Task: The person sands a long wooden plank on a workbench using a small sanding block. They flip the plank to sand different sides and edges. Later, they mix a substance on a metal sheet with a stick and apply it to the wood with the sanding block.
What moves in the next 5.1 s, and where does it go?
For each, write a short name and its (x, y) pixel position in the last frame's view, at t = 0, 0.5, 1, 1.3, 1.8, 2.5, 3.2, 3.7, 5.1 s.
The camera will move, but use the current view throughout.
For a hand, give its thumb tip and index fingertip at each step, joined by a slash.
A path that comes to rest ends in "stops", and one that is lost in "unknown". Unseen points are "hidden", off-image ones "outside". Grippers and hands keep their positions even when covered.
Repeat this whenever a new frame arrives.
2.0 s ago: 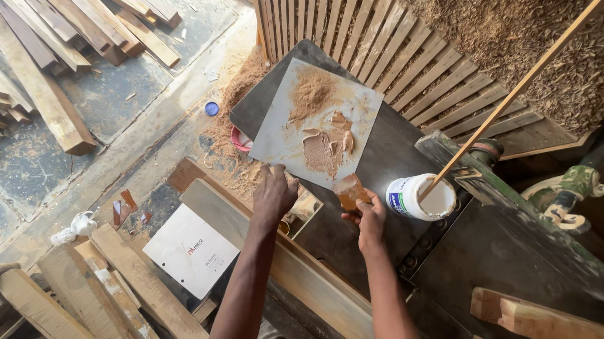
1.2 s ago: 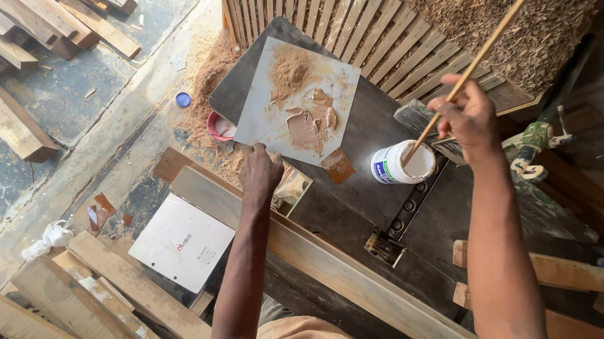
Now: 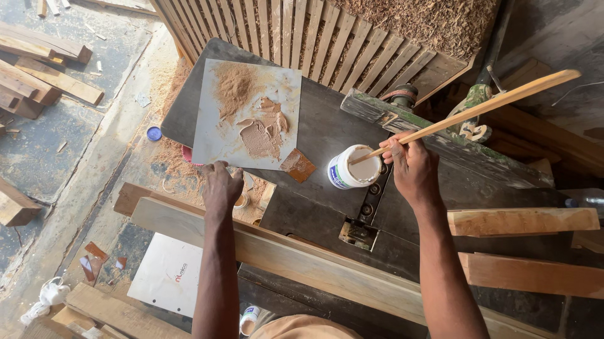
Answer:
small brown scraper: (298, 166) (298, 166) (298, 166) (298, 166) (298, 166) (298, 166) (298, 166) (297, 177) (260, 134)
long thin wooden stick: (467, 115) (478, 155) (490, 210) (493, 236) (487, 270) (376, 235) (300, 36) (220, 50) (196, 55)
left hand: (240, 171)/(224, 165) (241, 170)/(223, 164) (241, 169)/(223, 163) (240, 168)/(222, 162) (237, 166)/(218, 163) (205, 140)/(208, 134) (254, 111)/(261, 102) (244, 82)/(249, 72) (229, 84)/(229, 80)
right hand: (392, 139)/(391, 141) (430, 156)/(423, 158) (495, 200)/(488, 203) (485, 213)/(475, 217) (462, 229)/(454, 225) (396, 228)/(398, 222) (252, 92)/(259, 88) (294, 183)/(303, 164) (261, 140)/(246, 127)

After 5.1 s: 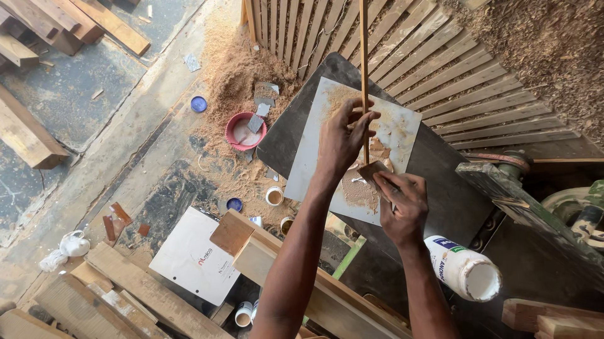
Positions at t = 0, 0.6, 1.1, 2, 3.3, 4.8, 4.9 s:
small brown scraper: (375, 173) (373, 197) (382, 204) (376, 226) (368, 189) (353, 170) (352, 171)
long thin wooden stick: (364, 80) (350, 94) (354, 93) (353, 86) (332, 60) (575, 243) (564, 232)
left hand: (371, 113)/(367, 103) (360, 112)/(359, 102) (368, 112)/(358, 104) (363, 109)/(364, 96) (349, 76)/(348, 61) (460, 220)/(494, 180) (459, 211)/(498, 174)
right hand: (384, 189)/(377, 173) (377, 210)/(372, 200) (396, 216)/(387, 205) (388, 236)/(379, 228) (374, 197)/(377, 187) (361, 183)/(360, 175) (360, 183)/(360, 175)

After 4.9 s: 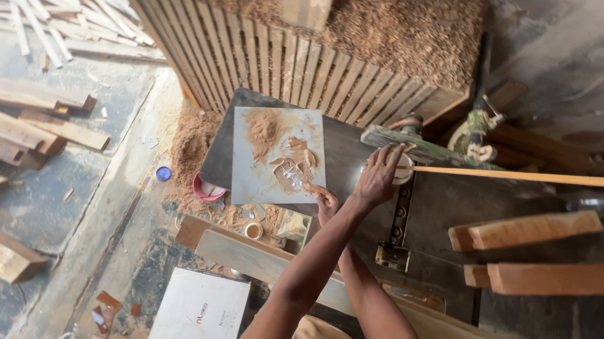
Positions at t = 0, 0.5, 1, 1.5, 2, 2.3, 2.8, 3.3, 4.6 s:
small brown scraper: (311, 189) (312, 172) (320, 203) (320, 164) (317, 165) (309, 180) (302, 151) (293, 191) (307, 183)
left hand: (393, 185)/(401, 143) (246, 181)/(242, 157) (261, 206)/(241, 152) (265, 207)/(251, 148) (268, 209)/(254, 148) (270, 209)/(254, 149) (270, 207)/(255, 146) (272, 208)/(254, 150) (276, 212)/(259, 153)
right hand: (317, 195)/(316, 189) (324, 189)/(320, 180) (329, 208)/(321, 206) (319, 178)/(316, 172) (314, 176)/(307, 173) (310, 182)/(307, 179) (307, 158)/(300, 154) (300, 190)/(294, 189) (319, 190)/(307, 185)

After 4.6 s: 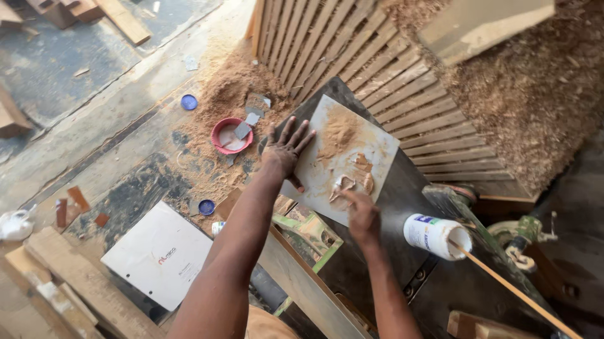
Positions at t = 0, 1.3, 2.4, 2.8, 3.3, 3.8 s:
small brown scraper: (345, 188) (360, 199) (339, 206) (354, 190) (352, 222) (345, 208)
right hand: (353, 202)/(344, 190) (363, 203)/(356, 196) (345, 205)/(336, 204) (355, 193)/(346, 189) (353, 227)/(343, 219) (349, 214)/(339, 205)

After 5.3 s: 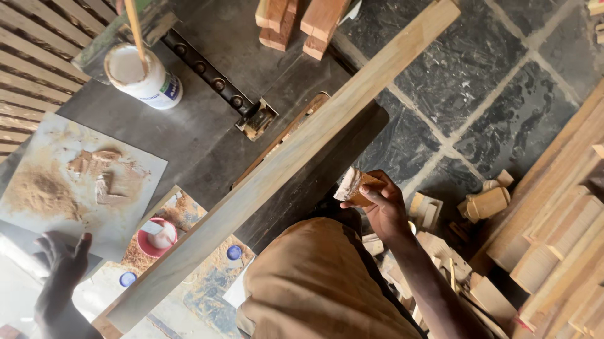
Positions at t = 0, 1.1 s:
small brown scraper: (359, 186) (295, 152)
long wooden plank: (288, 162) (277, 198)
left hand: (93, 235)/(55, 234) (76, 317)/(99, 309)
right hand: (366, 186)/(363, 176) (296, 158)/(295, 147)

